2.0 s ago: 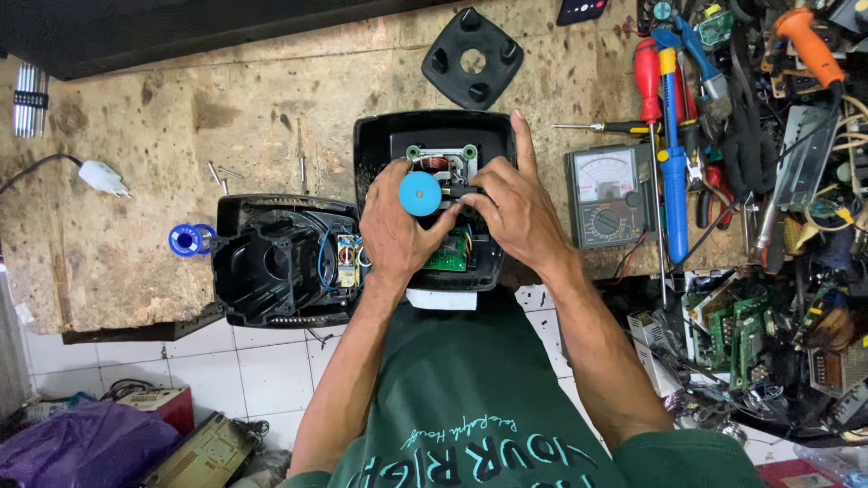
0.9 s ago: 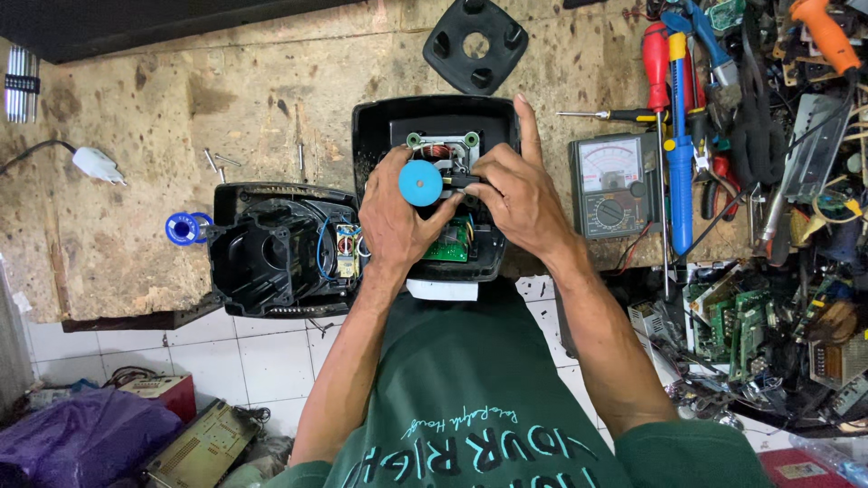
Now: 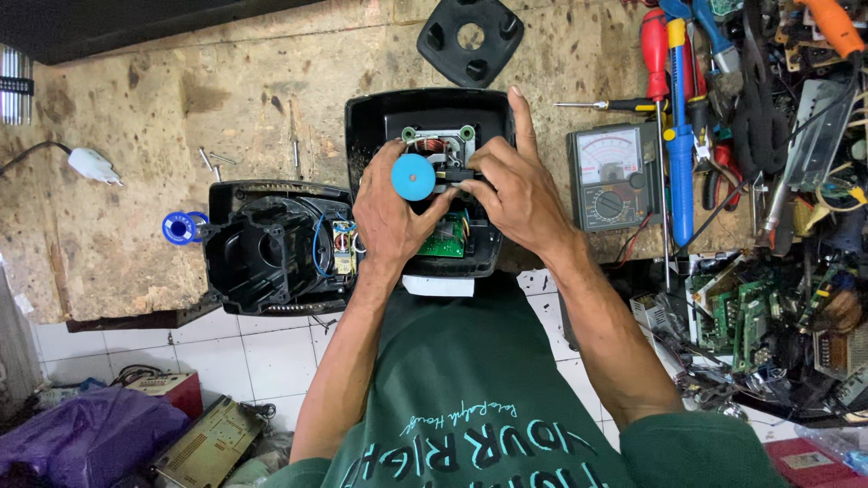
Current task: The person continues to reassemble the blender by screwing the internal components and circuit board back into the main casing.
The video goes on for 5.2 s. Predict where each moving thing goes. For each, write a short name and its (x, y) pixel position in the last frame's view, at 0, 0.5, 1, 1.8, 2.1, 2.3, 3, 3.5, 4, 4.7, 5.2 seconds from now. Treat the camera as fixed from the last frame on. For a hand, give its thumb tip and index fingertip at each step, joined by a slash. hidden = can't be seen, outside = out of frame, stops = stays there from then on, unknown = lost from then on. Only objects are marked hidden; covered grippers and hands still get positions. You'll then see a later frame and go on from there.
small silver screw: hidden hidden hidden hidden hidden hidden hidden (502, 149) (459, 163) hidden hidden
left hand: (452, 189)/(403, 145) (454, 190)/(403, 145) (455, 190)/(403, 146) (456, 192)/(404, 146) (457, 194)/(403, 147) (455, 193)/(402, 148) (453, 188)/(354, 151) (480, 178)/(378, 147) (473, 177)/(382, 149) (474, 179)/(389, 142) (480, 186)/(382, 144)
right hand: (462, 181)/(478, 176) (463, 177)/(482, 181) (465, 177)/(469, 166) (461, 180)/(471, 170) (513, 163)/(514, 136) (549, 169)/(556, 156) (520, 155)/(519, 154) (506, 147)/(505, 140) (463, 158)/(461, 158) (488, 164)/(487, 146) (487, 197)/(478, 168)

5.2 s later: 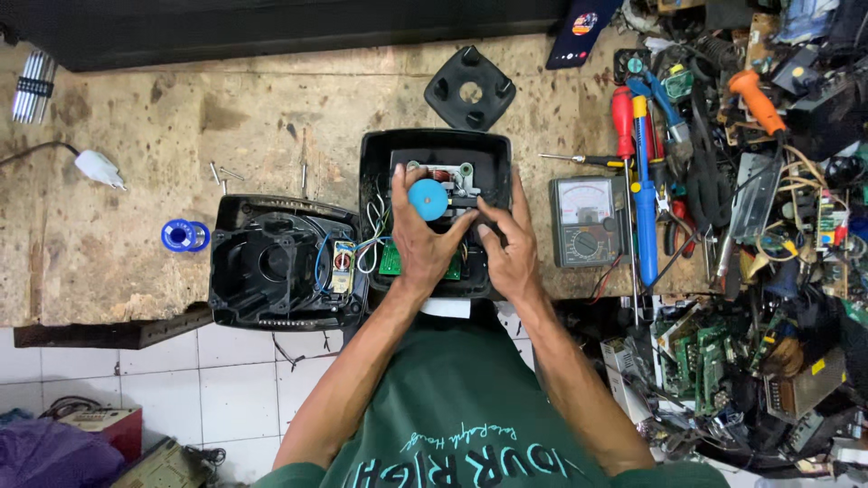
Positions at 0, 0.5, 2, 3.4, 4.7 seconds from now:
red-handled long screwdriver: (628, 180) (628, 180) (628, 180) (633, 160) (649, 189)
left hand: (477, 212)/(395, 167) (485, 215)/(380, 179) (481, 209)/(396, 172) (481, 210)/(409, 175) (480, 210)/(408, 176)
right hand: (483, 223)/(476, 196) (490, 230)/(516, 190) (626, 273)/(637, 255) (653, 211)/(652, 202) (517, 193)/(520, 186)

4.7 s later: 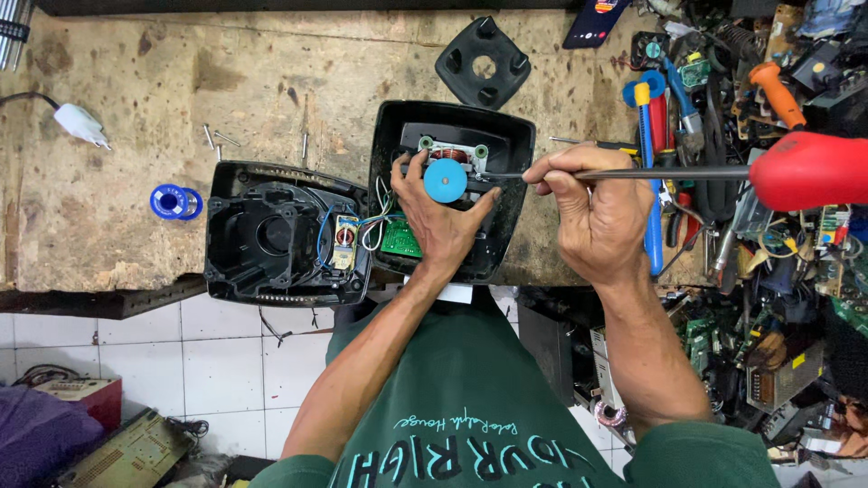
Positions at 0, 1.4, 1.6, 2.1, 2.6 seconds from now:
red-handled long screwdriver: (719, 172) (652, 176) (613, 178) (600, 163) (609, 148)
right hand: (553, 173)/(554, 166) (528, 184)/(523, 169) (526, 184)/(537, 173) (521, 180)/(531, 162) (535, 161)/(563, 151)

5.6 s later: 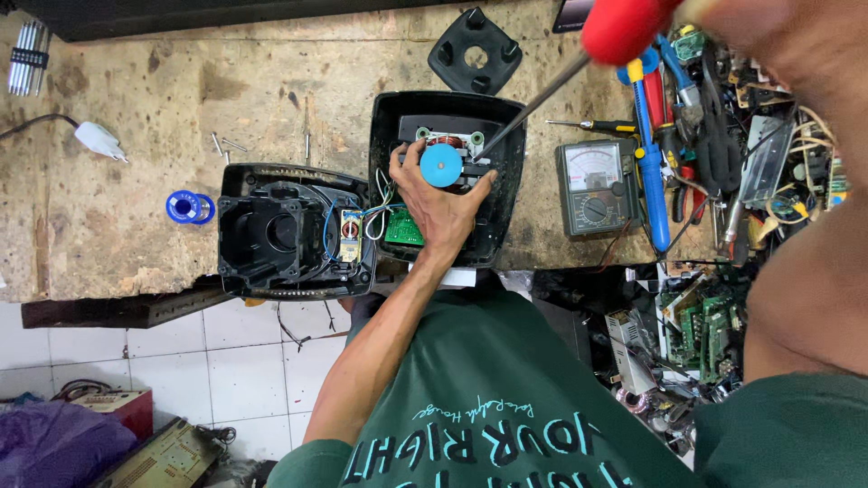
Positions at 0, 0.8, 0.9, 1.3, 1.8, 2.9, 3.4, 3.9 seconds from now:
red-handled long screwdriver: (570, 72) (548, 92) (551, 92) (537, 114) (539, 113) (548, 113) (569, 111) (639, 115)
left hand: (491, 177)/(421, 142) (491, 173)/(420, 146) (491, 174)/(422, 145) (491, 172)/(421, 145) (491, 173)/(420, 146) (491, 174)/(422, 145) (493, 176)/(423, 147) (482, 195)/(421, 144)
right hand: (699, 34)/outside (671, 59)/(587, 42) (689, 65)/(578, 50) (632, 84)/(576, 19) (670, 100)/(620, 36) (615, 102)/(626, 50) (659, 70)/(648, 38) (710, 71)/(750, 97)

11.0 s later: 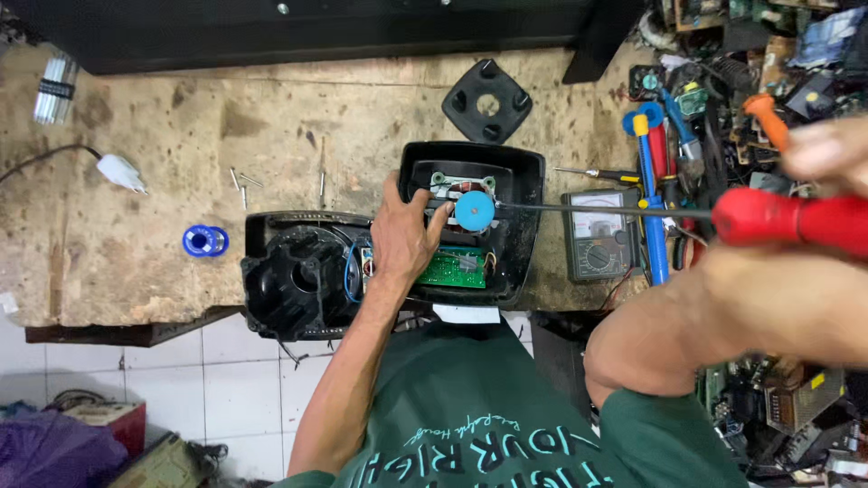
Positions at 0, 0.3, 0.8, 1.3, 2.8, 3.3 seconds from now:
red-handled long screwdriver: (678, 213) (838, 206) (660, 176) (636, 180) stops
black blender casing with motor and green circuit board: (469, 224) (473, 214) (473, 212) (473, 212) (474, 204) (476, 204)
black blender housing cover with small power board: (311, 275) (311, 275) (311, 275) (323, 268) (313, 221) (313, 220)
left hand: (448, 205)/(426, 201) (452, 196)/(430, 187) (414, 336)/(417, 336) (402, 327)/(411, 325) (332, 284)/(344, 294) (395, 355)/(389, 347)
right hand: outside/(815, 164) (808, 191)/(767, 165) (667, 193)/(667, 175) (635, 181)/(644, 173) (535, 232)/(528, 198) (541, 237)/(531, 200)

